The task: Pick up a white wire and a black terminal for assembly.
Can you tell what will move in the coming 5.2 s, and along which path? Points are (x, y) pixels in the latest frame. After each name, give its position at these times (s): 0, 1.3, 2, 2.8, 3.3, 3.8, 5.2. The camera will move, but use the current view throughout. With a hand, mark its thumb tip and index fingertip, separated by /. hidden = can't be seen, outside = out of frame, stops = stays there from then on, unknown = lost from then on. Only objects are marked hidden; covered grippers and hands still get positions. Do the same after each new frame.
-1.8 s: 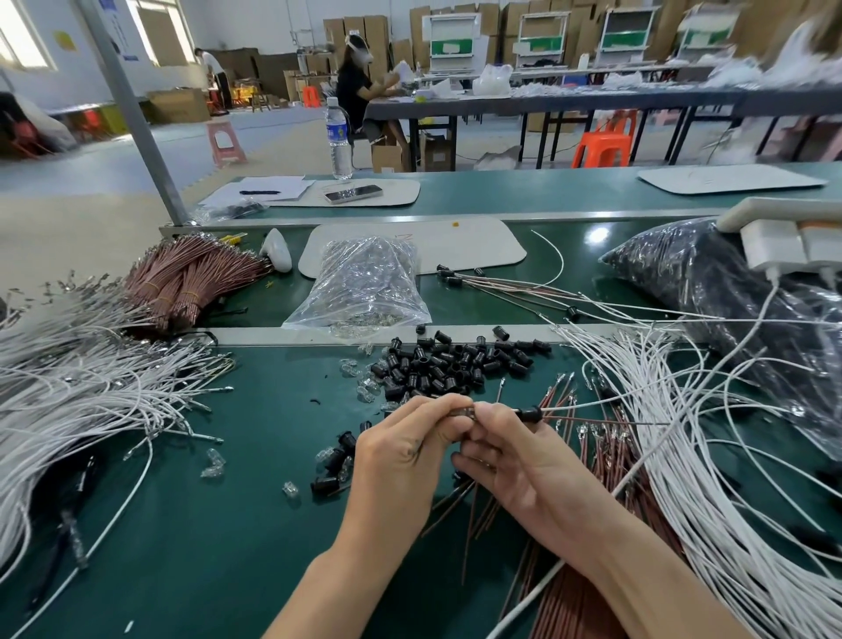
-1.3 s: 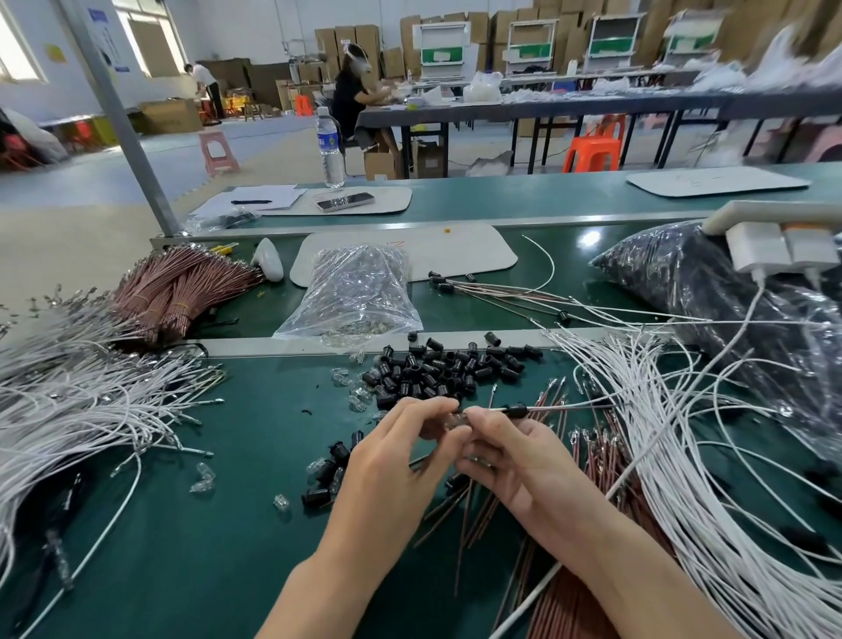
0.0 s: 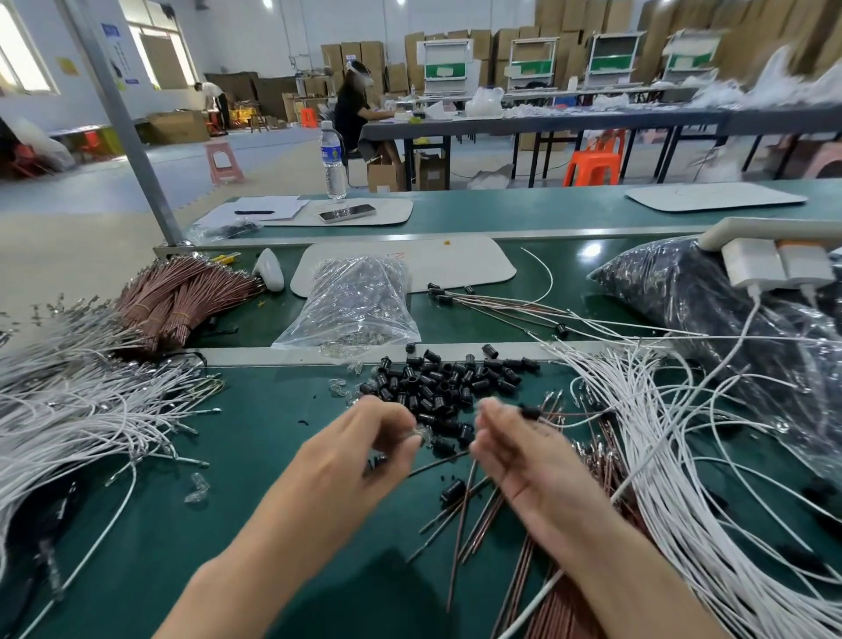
black terminal with brown and white wires: (529, 412) (520, 418) (522, 416) (516, 420) (498, 410) (471, 420) (444, 439)
small clear plastic insert: (421, 432) (460, 423) (462, 425) (457, 430) (442, 424) (450, 428) hidden
left hand: (416, 444)/(413, 435) (452, 436)/(454, 420) (456, 436)/(460, 418) (463, 443)/(465, 429) (448, 433)/(449, 427) (457, 438)/(458, 429) (465, 444)/(461, 438)
right hand: (486, 415)/(471, 423) (479, 416)/(462, 423) (479, 417)/(462, 424) (469, 423)/(450, 431) (504, 396)/(473, 403) (479, 412)/(446, 399) (479, 423)/(465, 432)

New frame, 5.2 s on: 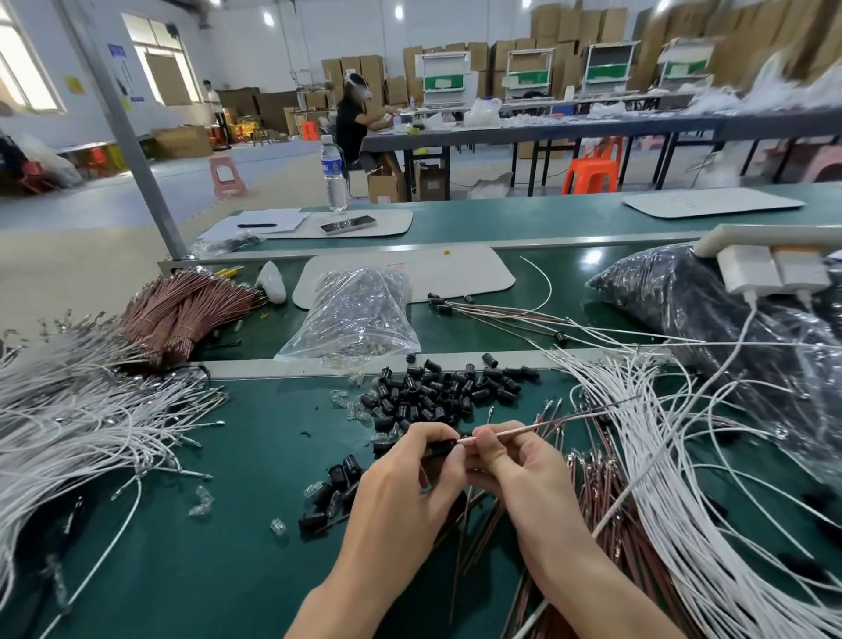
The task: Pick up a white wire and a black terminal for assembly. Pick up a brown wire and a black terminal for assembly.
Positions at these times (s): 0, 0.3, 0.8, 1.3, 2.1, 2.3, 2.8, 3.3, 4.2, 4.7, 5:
black terminal with brown and white wires: (443, 447) (433, 441) (441, 442) (427, 439) (443, 431) (429, 439) (441, 447) (434, 444) (413, 242) (436, 299) (436, 299)
left hand: (464, 452)/(460, 446) (440, 430)/(442, 441) (429, 433)/(439, 449) (440, 435)/(427, 457) (454, 441)/(446, 442) (435, 432)/(432, 456) (412, 435)/(418, 454) (409, 426)/(411, 467) (399, 230)/(400, 240) (482, 457)/(455, 479) (462, 473)/(460, 482)
right hand: (479, 431)/(465, 440) (461, 437)/(450, 434) (458, 444)/(448, 449) (470, 431)/(454, 440) (481, 423)/(460, 424) (459, 443)/(455, 438) (441, 457)/(442, 463) (443, 452)/(444, 455) (607, 222)/(582, 232) (584, 348)/(569, 345) (555, 382)/(540, 371)

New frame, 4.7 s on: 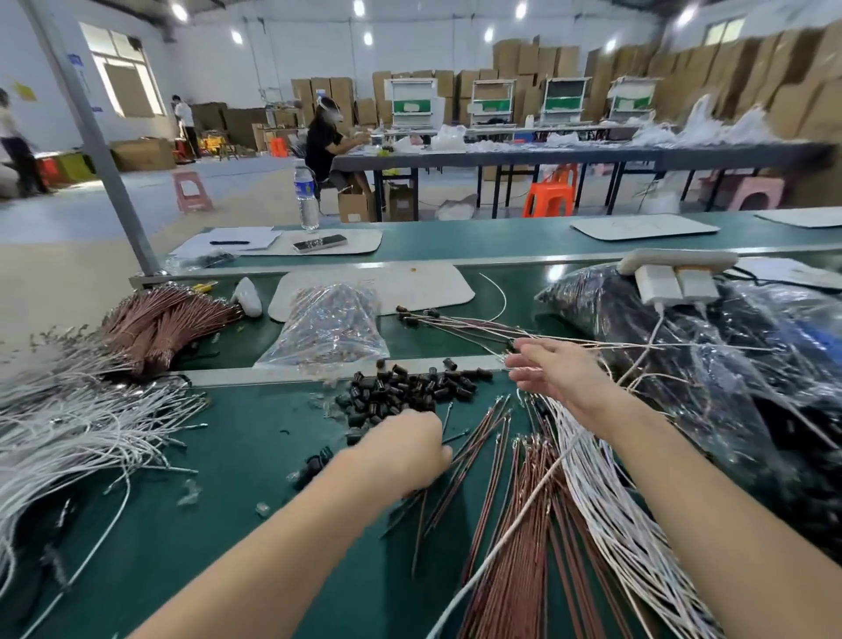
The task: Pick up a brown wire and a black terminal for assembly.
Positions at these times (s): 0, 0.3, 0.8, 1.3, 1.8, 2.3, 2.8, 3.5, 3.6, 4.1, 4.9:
brown wire: hidden hidden (396, 403) (379, 404) (385, 404) (430, 401) (522, 364) (649, 361) (654, 361) (661, 358) (563, 358)
black plastic terminal: hidden hidden (465, 388) (487, 388) (462, 396) (459, 392) (518, 366) (638, 365) (642, 364) (647, 361) (557, 365)
white wire: hidden hidden hidden hidden hidden hidden hidden hidden hidden (567, 411) (344, 434)
left hand: (440, 442)/(417, 461) (424, 456)/(422, 464) (354, 403)/(364, 401) (366, 402)/(378, 400) (372, 403)/(385, 401) (390, 409)/(398, 399) (436, 439)/(441, 434) (566, 416)/(551, 412) (564, 404)/(553, 397) (553, 386)/(557, 402) (298, 415)/(284, 413)
right hand: (524, 349)/(513, 347) (500, 377)/(489, 369) (460, 387)/(461, 377) (489, 382)/(479, 377) (467, 394)/(459, 386) (461, 401)/(454, 384) (518, 373)/(512, 355) (633, 361)/(627, 356) (642, 360)/(636, 350) (645, 359)/(638, 347) (556, 367)/(547, 348)

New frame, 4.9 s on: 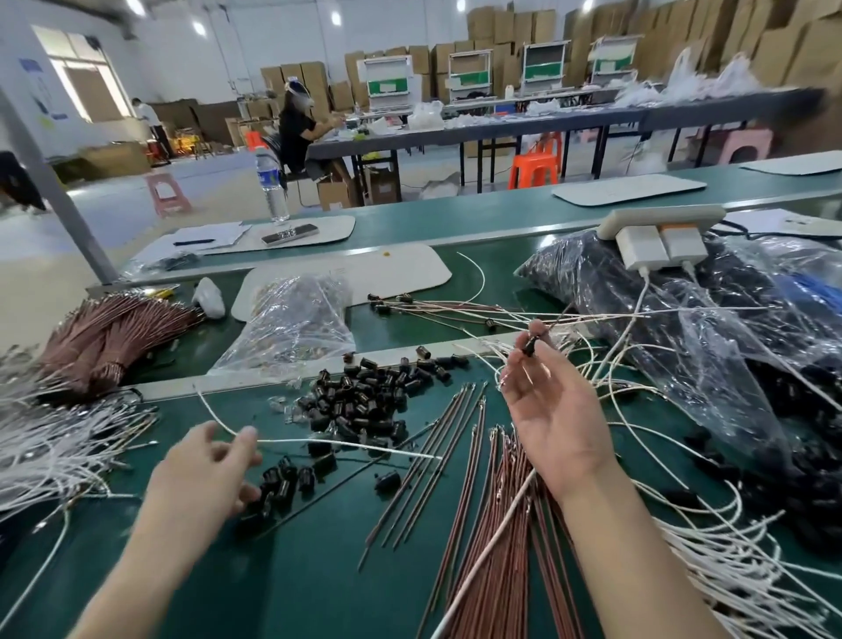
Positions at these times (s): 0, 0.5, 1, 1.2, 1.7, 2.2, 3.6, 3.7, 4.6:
brown wire: (537, 339) (484, 362) (494, 351) (476, 350) (463, 357) (444, 374) (401, 382) (400, 396) (454, 395)
black plastic terminal: (530, 347) (475, 376) (471, 377) (452, 381) (431, 389) (412, 407) (316, 411) (321, 411) (412, 408)
white wire: (305, 441) (294, 454) (271, 476) (273, 481) (267, 484) (267, 483) (444, 369) (443, 399) (481, 398)
left hand: (248, 427)/(236, 425) (376, 475)/(385, 449) (357, 441)/(368, 422) (377, 445)/(380, 440) (372, 446)/(376, 442) (371, 440)/(376, 433) (300, 422)/(309, 401) (301, 424)/(317, 401) (346, 430)/(354, 418)
right hand: (529, 349)/(519, 328) (481, 375)/(501, 335) (474, 377)/(462, 364) (460, 385)/(445, 369) (439, 396)/(420, 374) (418, 405)/(407, 393) (588, 333)/(570, 331) (521, 339)/(499, 357) (421, 393)/(401, 396)

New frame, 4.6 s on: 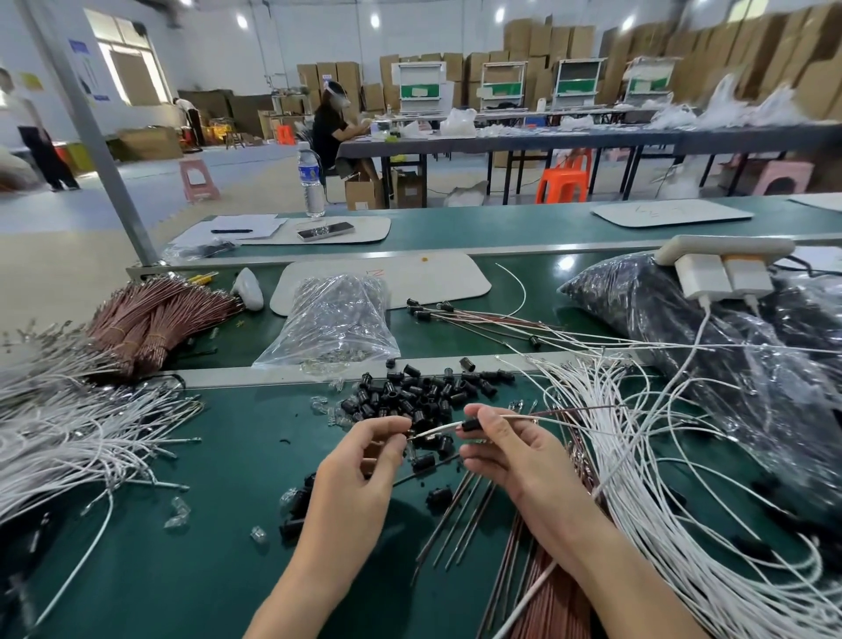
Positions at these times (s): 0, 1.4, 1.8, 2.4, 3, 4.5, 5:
brown wire: (517, 415) (538, 409) (532, 414) (524, 407) (526, 405) (524, 422) (529, 416)
white wire: (546, 420) (563, 411) (555, 424) (556, 414) (551, 416) (552, 432) (556, 421)
left hand: (401, 440)/(411, 428) (427, 447)/(449, 451) (417, 443)/(436, 461) (423, 448)/(443, 448) (427, 459)/(444, 460) (427, 455)/(436, 462) (421, 447)/(431, 461)
right hand: (484, 410)/(460, 410) (456, 434)/(454, 417) (448, 447)/(448, 426) (444, 445)/(448, 429) (440, 446)/(446, 427) (434, 453)/(430, 446) (439, 451)/(431, 452)

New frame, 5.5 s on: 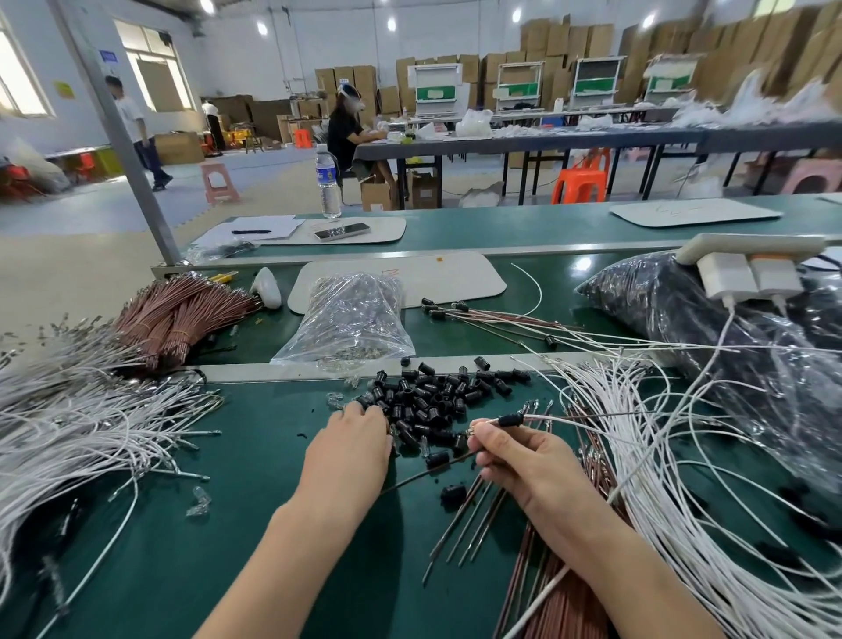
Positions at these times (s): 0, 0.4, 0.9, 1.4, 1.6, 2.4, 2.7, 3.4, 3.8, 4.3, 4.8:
brown wire: (559, 418) (566, 423) (563, 427) (560, 433) (560, 433) (559, 433) (557, 436) (554, 435) (555, 439) stops
white wire: (585, 427) (588, 433) (586, 441) (580, 445) (579, 447) (578, 447) (577, 449) (579, 440) (576, 450) stops
small clear plastic insert: hidden (393, 433) (464, 431) (465, 426) (465, 423) (465, 430) (464, 430) (459, 433) (460, 435) (458, 439) (462, 443)
left hand: (385, 423)/(378, 421) (396, 406)/(395, 409) (446, 431)/(464, 425) (451, 430)/(461, 423) (451, 430)/(458, 421) (456, 437)/(462, 426) (458, 437)/(461, 417) (457, 444)/(464, 431) (454, 451)/(461, 433) (453, 454)/(456, 437) (455, 457)/(456, 439)

